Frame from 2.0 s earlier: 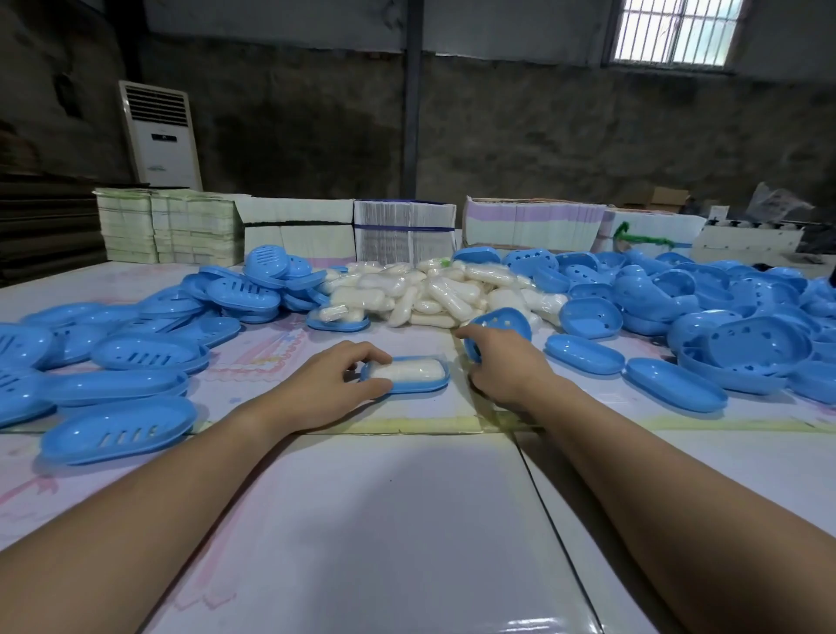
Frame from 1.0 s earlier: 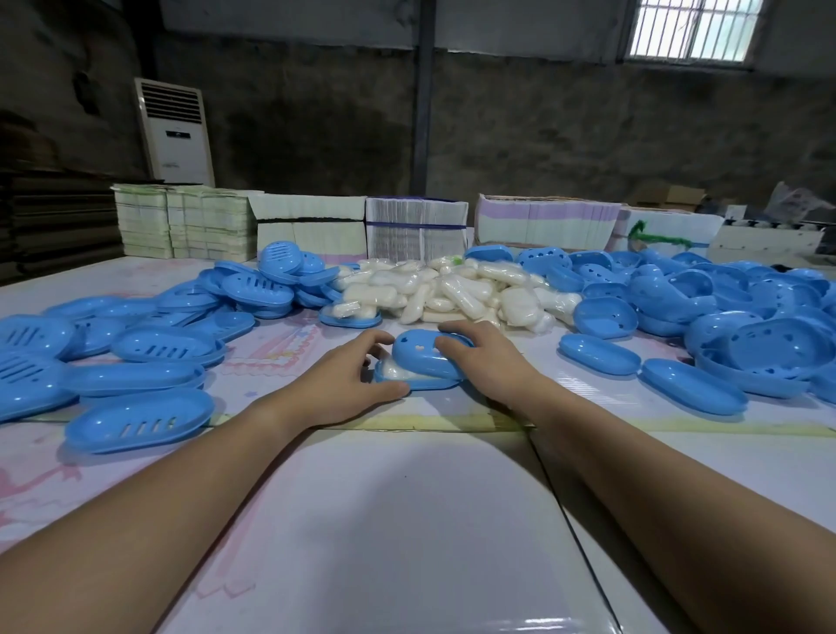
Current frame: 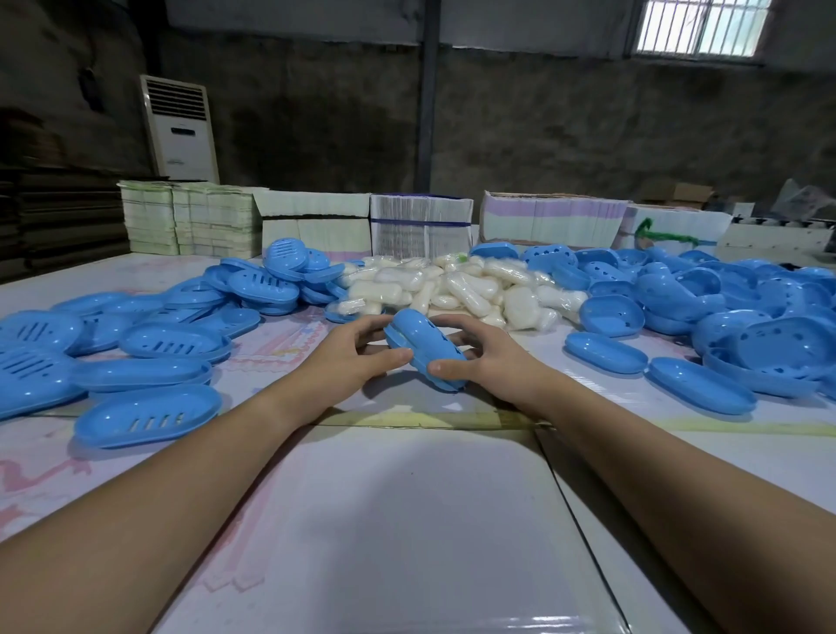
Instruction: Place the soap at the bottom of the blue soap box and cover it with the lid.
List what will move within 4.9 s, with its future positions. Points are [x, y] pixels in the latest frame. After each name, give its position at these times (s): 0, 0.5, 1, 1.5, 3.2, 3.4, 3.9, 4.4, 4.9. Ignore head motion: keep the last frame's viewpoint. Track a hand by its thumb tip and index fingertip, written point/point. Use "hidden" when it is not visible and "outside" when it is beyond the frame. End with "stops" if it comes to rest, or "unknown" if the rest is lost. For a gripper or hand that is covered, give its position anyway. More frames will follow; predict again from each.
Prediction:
blue perforated soap box lid: [430, 346] [429, 349] [436, 336] [426, 328] [815, 352] outside outside outside hidden
left hand: [408, 351]/[405, 317] [411, 354]/[409, 310] [408, 337]/[409, 322] [407, 356]/[406, 329] [405, 384]/[417, 361] [398, 382]/[399, 366] unknown
right hand: [427, 363]/[427, 316] [423, 370]/[421, 318] [435, 373]/[428, 330] [434, 352]/[434, 317] [760, 370]/[790, 346] outside outside [675, 327]/[665, 321] [396, 359]/[392, 357]

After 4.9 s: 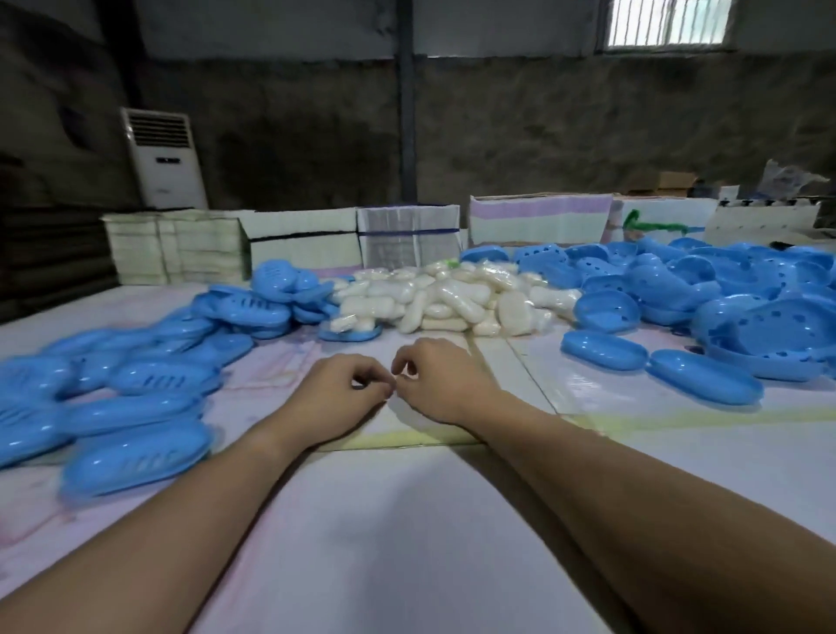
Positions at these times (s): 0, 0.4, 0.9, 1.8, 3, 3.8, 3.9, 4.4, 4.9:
blue slotted soap box base: [163, 376] [163, 376] [198, 361] [402, 377] [410, 383] [420, 387] [422, 388] [427, 398] [445, 401]
white wrapped soap bar: hidden hidden hidden hidden hidden [480, 341] [480, 336] [426, 383] [446, 389]
left hand: [387, 389]/[397, 391] [287, 365]/[275, 343] [262, 363]/[267, 348] [389, 385]/[400, 387] [413, 401]/[410, 399] [415, 398]/[409, 399] [416, 397]/[413, 387] [419, 401]/[413, 368] [421, 405]/[423, 379]
right hand: [393, 375]/[389, 372] [389, 393]/[377, 394] [389, 395]/[379, 400] [440, 334]/[428, 342] [474, 334]/[476, 322] [501, 340]/[505, 328] [495, 329]/[493, 316] [444, 366]/[439, 352] [470, 351]/[469, 353]

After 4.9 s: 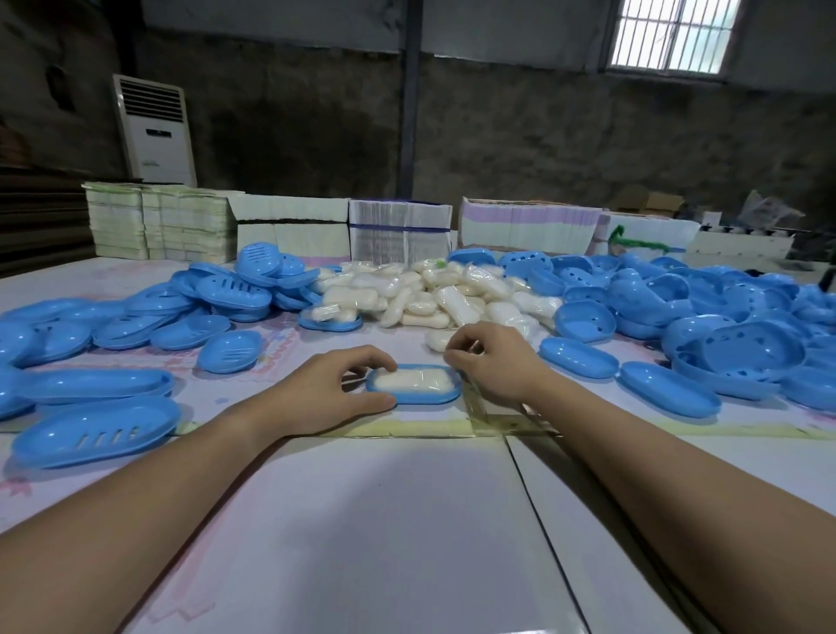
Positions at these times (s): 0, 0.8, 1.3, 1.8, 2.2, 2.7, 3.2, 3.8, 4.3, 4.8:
blue slotted soap box base: [414, 392] [421, 395] [421, 396] [421, 396] [421, 396] [420, 396] [414, 396] [400, 365] [394, 361] [394, 362]
white wrapped soap bar: [414, 379] [414, 379] [414, 379] [414, 379] [414, 379] [414, 379] [414, 379] [392, 349] stops
blue perforated soap box lid: [585, 320] [566, 314] [570, 316] [587, 298] [458, 314] [422, 357] [420, 374] [415, 354] stops
left hand: [392, 397]/[397, 372] [395, 400]/[404, 373] [393, 403]/[403, 373] [393, 400]/[403, 372] [395, 402]/[407, 372] [398, 410]/[391, 341] [394, 401]/[394, 342] [387, 355]/[383, 317] [385, 340]/[384, 314] [391, 346]/[384, 321]
right hand: [445, 348]/[444, 350] [552, 336]/[552, 339] [539, 343]/[537, 340] [557, 324]/[556, 308] [464, 316]/[473, 289] [427, 369]/[421, 335] [437, 393]/[420, 351] [425, 388]/[407, 316] [412, 396]/[403, 303] [414, 401]/[401, 304]

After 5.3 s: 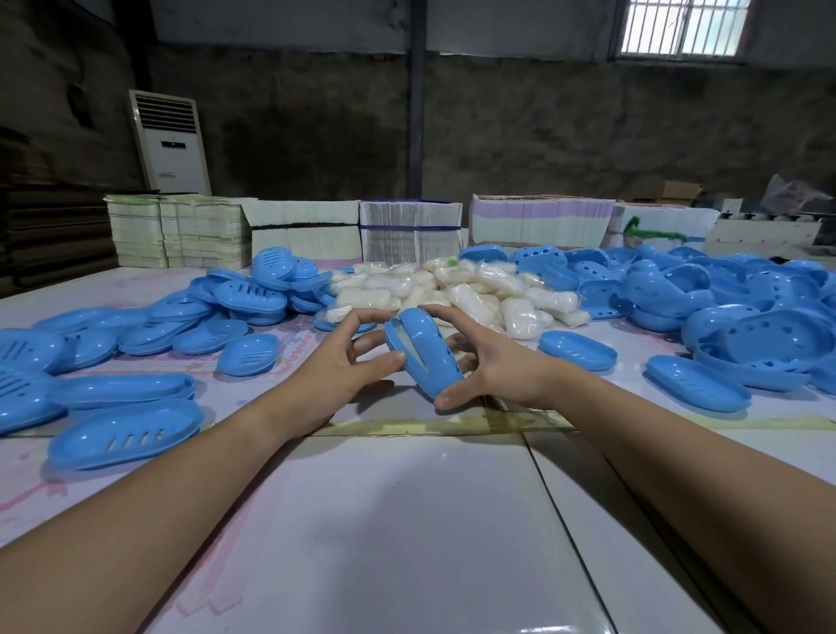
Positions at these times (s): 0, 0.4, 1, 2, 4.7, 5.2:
blue perforated soap box lid: [432, 352] [432, 348] [431, 345] [422, 355] hidden outside

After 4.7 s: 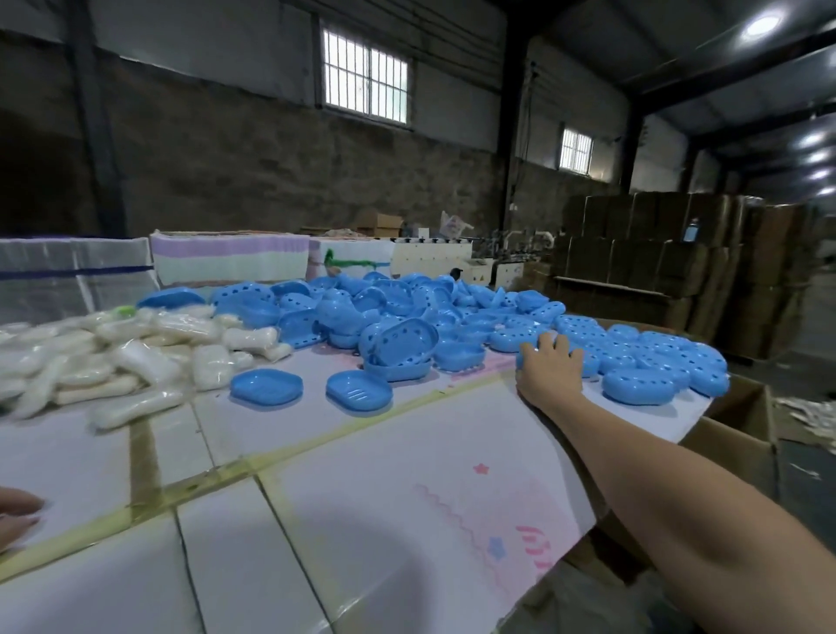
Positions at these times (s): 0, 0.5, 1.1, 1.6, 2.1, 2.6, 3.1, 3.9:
white wrapped soap bar: [137, 407] [137, 407] [137, 407] [137, 407] [137, 407] [137, 407] [133, 410] outside

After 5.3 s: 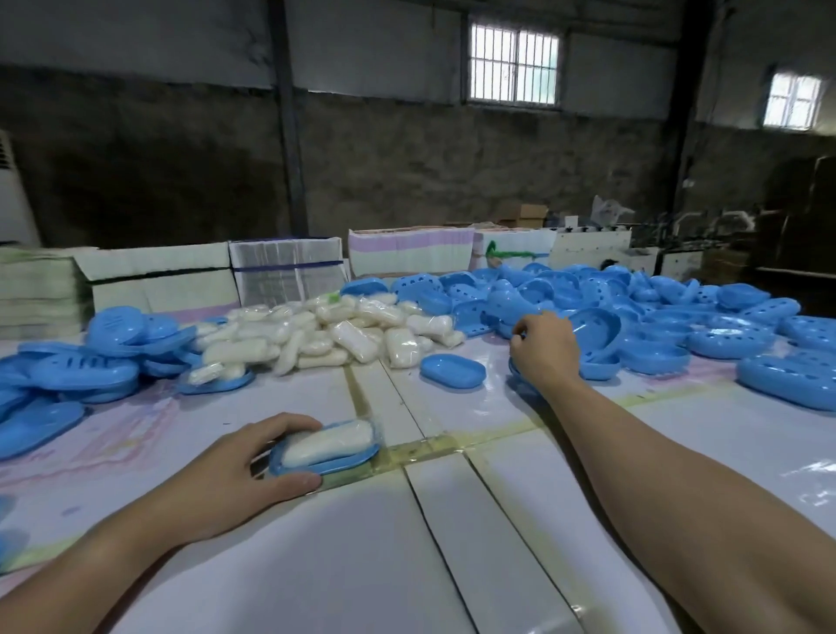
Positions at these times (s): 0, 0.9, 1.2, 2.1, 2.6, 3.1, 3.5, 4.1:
blue slotted soap box base: [327, 459] [325, 457] [327, 458] [319, 457] [306, 442] [309, 434] [317, 428] [324, 433]
white wrapped soap bar: [328, 442] [328, 442] [328, 442] [328, 442] [288, 424] hidden hidden hidden
blue perforated soap box lid: [590, 329] [437, 308] [348, 391] [343, 413] [314, 422] [313, 419] [315, 418] [323, 426]
left hand: [317, 481]/[328, 430] [315, 486]/[320, 423] [321, 482]/[306, 394] [318, 476]/[311, 397] [313, 442]/[289, 383] [307, 427]/[291, 393] [311, 420]/[315, 378] [316, 422]/[319, 384]
right hand: [525, 335]/[518, 337] [451, 322]/[433, 298] [383, 367]/[360, 353] [349, 412]/[343, 390] [337, 444]/[315, 377] [334, 446]/[310, 380] [334, 438]/[310, 375] [325, 433]/[305, 379]

